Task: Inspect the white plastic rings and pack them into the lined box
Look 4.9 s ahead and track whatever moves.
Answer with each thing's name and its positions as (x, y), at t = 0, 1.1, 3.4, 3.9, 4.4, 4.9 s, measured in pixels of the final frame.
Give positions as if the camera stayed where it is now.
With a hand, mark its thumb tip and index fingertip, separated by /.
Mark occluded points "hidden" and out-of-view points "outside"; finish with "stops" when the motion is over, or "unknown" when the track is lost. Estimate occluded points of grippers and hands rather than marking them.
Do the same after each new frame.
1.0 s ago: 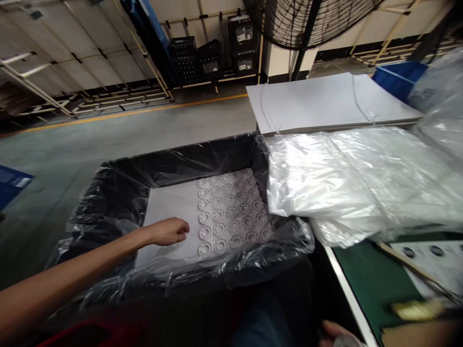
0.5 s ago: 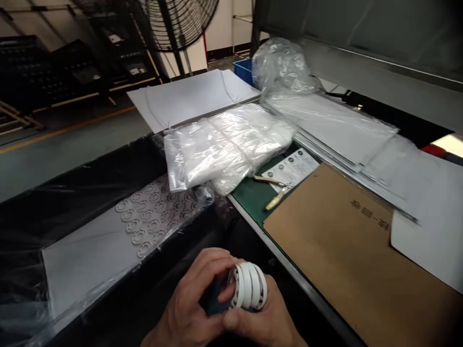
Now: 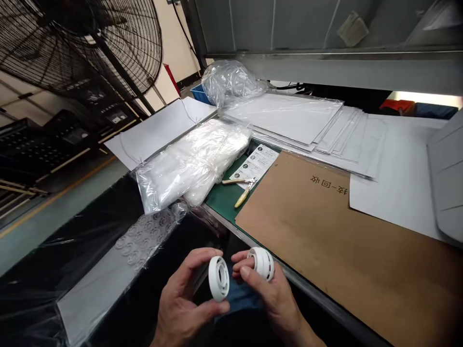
white plastic ring: (218, 278) (219, 266) (109, 263) (107, 256) stops
white plastic ring: (257, 263) (250, 268) hidden (221, 275) (250, 237) (288, 184)
white plastic ring: (263, 264) (257, 269) hidden (230, 275) (269, 241) (295, 193)
white plastic ring: (269, 266) (263, 271) hidden (237, 275) (275, 244) (303, 194)
left hand: (227, 303)/(215, 259) (229, 291)/(217, 258) (113, 264)/(107, 266) (208, 302)/(210, 258) (246, 248)/(245, 228) (313, 328)/(337, 323)
right hand: (241, 269)/(234, 273) (237, 279)/(231, 289) unknown

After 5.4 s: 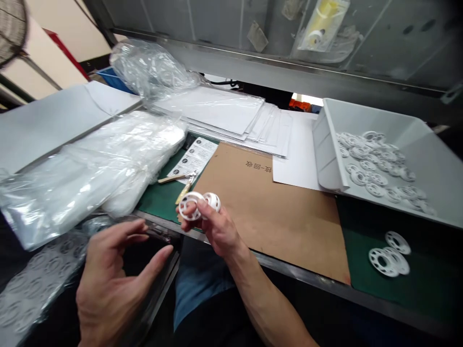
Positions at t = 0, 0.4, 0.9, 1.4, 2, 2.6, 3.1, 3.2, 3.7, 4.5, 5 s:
white plastic ring: (192, 206) (174, 250) (173, 262) (172, 258) (171, 253) (169, 251) (171, 251) (169, 251) (178, 254) (205, 251) (378, 231)
white plastic ring: (209, 202) (177, 241) (167, 251) (182, 239) (185, 243) (188, 241) (184, 241) (190, 238) (191, 233) (235, 229) (398, 238)
white plastic ring: (216, 203) (186, 236) (176, 246) (189, 236) (192, 241) (194, 239) (191, 242) (197, 238) (197, 234) (242, 231) (409, 246)
left hand: (169, 245)/(148, 221) (181, 265)/(166, 234) (174, 272)/(159, 249) (166, 269)/(148, 252) (166, 284)/(148, 249) (167, 277)/(150, 251) (170, 259)/(154, 253) (168, 265)/(153, 252) (178, 263)/(162, 253) unknown
right hand: (199, 198)/(186, 211) (175, 241)/(164, 262) (170, 259)/(156, 285) (168, 254)/(166, 258) (167, 250)/(169, 256) (167, 255)/(163, 251) (148, 281)/(163, 236) (163, 262)/(166, 240) (164, 240)/(169, 250) (211, 248)/(216, 244) (362, 222)/(356, 226)

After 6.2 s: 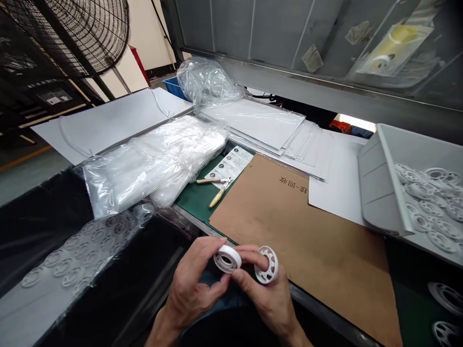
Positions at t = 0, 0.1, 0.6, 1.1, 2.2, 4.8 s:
white plastic ring: (227, 258) (230, 258) (238, 263) (240, 267) (233, 262) hidden
white plastic ring: (265, 265) (269, 260) (269, 257) (260, 257) (266, 263) (200, 274)
left hand: (226, 268)/(228, 245) (227, 266)/(230, 244) (239, 272)/(239, 250) (242, 280)/(239, 251) (232, 272)/(231, 250) (109, 298)/(108, 272)
right hand: (234, 273)/(231, 261) (241, 263)/(238, 263) (248, 259)/(241, 268) (247, 257)/(237, 265) (242, 277)/(239, 273) (192, 307)/(167, 286)

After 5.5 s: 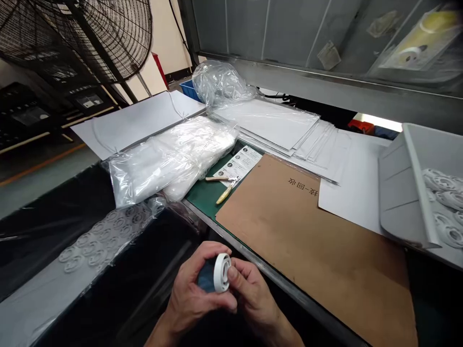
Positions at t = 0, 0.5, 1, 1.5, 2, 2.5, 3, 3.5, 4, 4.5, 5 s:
white plastic ring: (222, 273) (230, 269) (221, 262) (225, 266) (223, 263) (224, 267) (228, 275) (223, 274) (227, 269) (221, 266) (220, 268)
left hand: (237, 312)/(228, 254) (235, 292)/(231, 252) (226, 276)/(223, 256) (229, 285)/(226, 259) (225, 281)/(220, 252) (228, 286)/(223, 255) (229, 292)/(228, 260) (227, 296)/(225, 261) (229, 285)/(227, 258) (224, 284)/(222, 255) (222, 286)/(220, 255)
right hand: (230, 266)/(224, 285) (238, 258)/(229, 283) (235, 268)/(228, 278) (234, 276)/(230, 278) (233, 276)/(230, 276) (233, 279)/(232, 279) (239, 255)/(238, 282) (236, 265)/(232, 286) (234, 260)/(230, 282) (219, 284)/(215, 270) (217, 291)/(215, 278)

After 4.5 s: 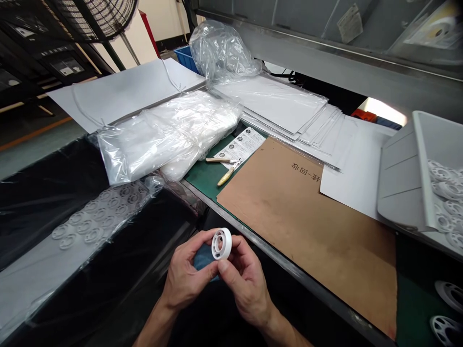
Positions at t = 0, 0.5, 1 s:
right hand: (221, 260)/(216, 247) (220, 266)/(216, 255) (216, 272)/(218, 262)

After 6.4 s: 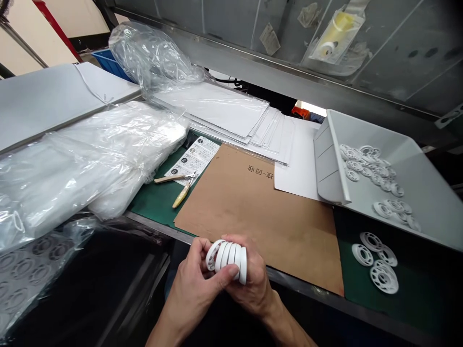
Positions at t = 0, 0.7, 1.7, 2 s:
stack of white plastic rings: (231, 260) (242, 265) (248, 274) (259, 266)
white plastic ring: (213, 254) (223, 258) (227, 269) (220, 268)
left hand: (233, 262)/(214, 257) (251, 279)/(229, 255) (236, 291)/(229, 248) (222, 276)/(221, 250)
right hand: (215, 276)/(223, 244) (217, 291)/(237, 239) (225, 298)/(234, 251) (235, 282)/(236, 271)

